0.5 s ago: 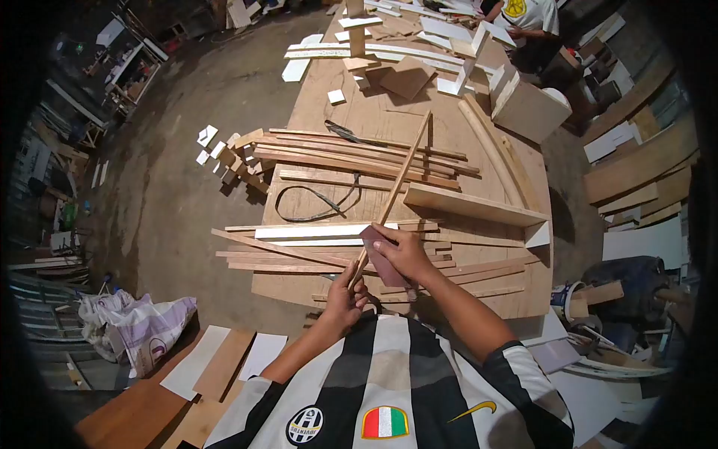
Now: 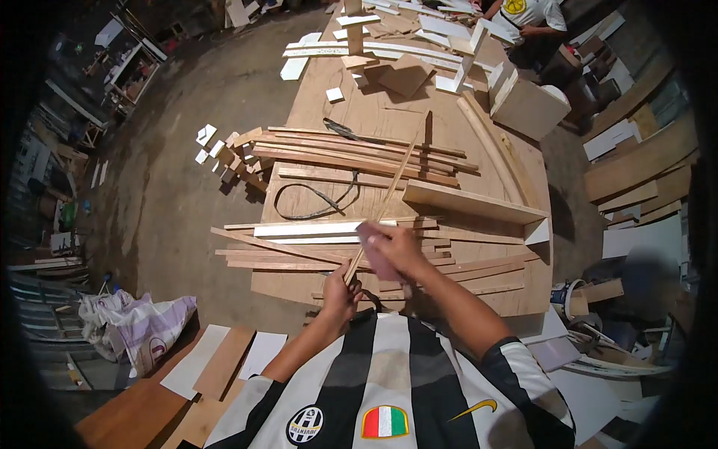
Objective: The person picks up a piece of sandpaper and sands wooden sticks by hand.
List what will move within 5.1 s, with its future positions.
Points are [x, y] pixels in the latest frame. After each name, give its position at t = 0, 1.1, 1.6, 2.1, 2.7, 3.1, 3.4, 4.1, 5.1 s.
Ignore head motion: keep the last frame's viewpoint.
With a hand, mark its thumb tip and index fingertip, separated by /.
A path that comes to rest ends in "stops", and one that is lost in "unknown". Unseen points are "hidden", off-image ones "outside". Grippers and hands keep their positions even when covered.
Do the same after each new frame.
maroon sandpaper sheet: [377, 250] [377, 248] [368, 270] [379, 254] [377, 257] [367, 276] [362, 283] [374, 261] [366, 270]
left hand: [345, 258]/[354, 268] [346, 265]/[356, 275] [346, 260]/[358, 259] [347, 260]/[358, 264] [347, 261]/[359, 262] [348, 260]/[358, 262] [338, 252]/[359, 256] [314, 254]/[352, 256] [313, 252]/[349, 256]
right hand: [373, 241]/[371, 224] [368, 244]/[366, 227] [361, 258]/[358, 237] [372, 244]/[371, 226] [374, 244]/[373, 225] [361, 263]/[358, 243] [363, 264]/[358, 244] [374, 252]/[368, 231] [361, 260]/[356, 237]

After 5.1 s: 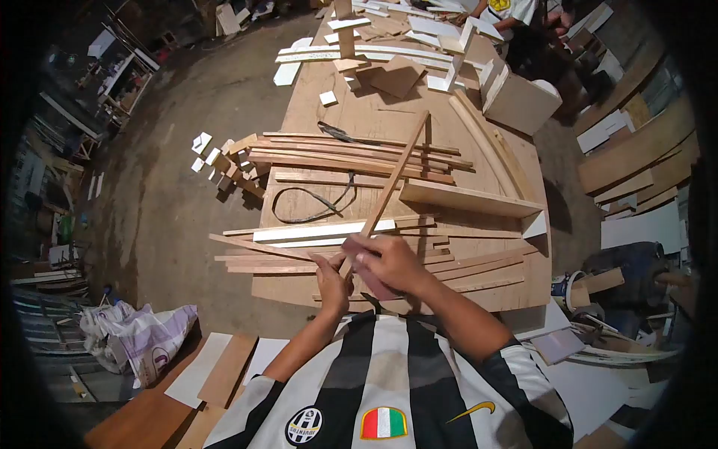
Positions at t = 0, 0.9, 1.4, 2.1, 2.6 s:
long thin wooden stick: [387, 192] [405, 184] [397, 187] [338, 196] [338, 197]
maroon sandpaper sheet: [367, 267] [397, 229] [383, 241] [339, 228] [319, 242]
left hand: [314, 252]/[349, 255] [364, 259]/[364, 274] [350, 262]/[353, 272] [285, 251]/[280, 264] [279, 250]/[288, 258]
right hand: [362, 257]/[356, 235] [392, 217]/[388, 200] [377, 233]/[371, 214] [332, 217]/[334, 201] [317, 228]/[319, 211]

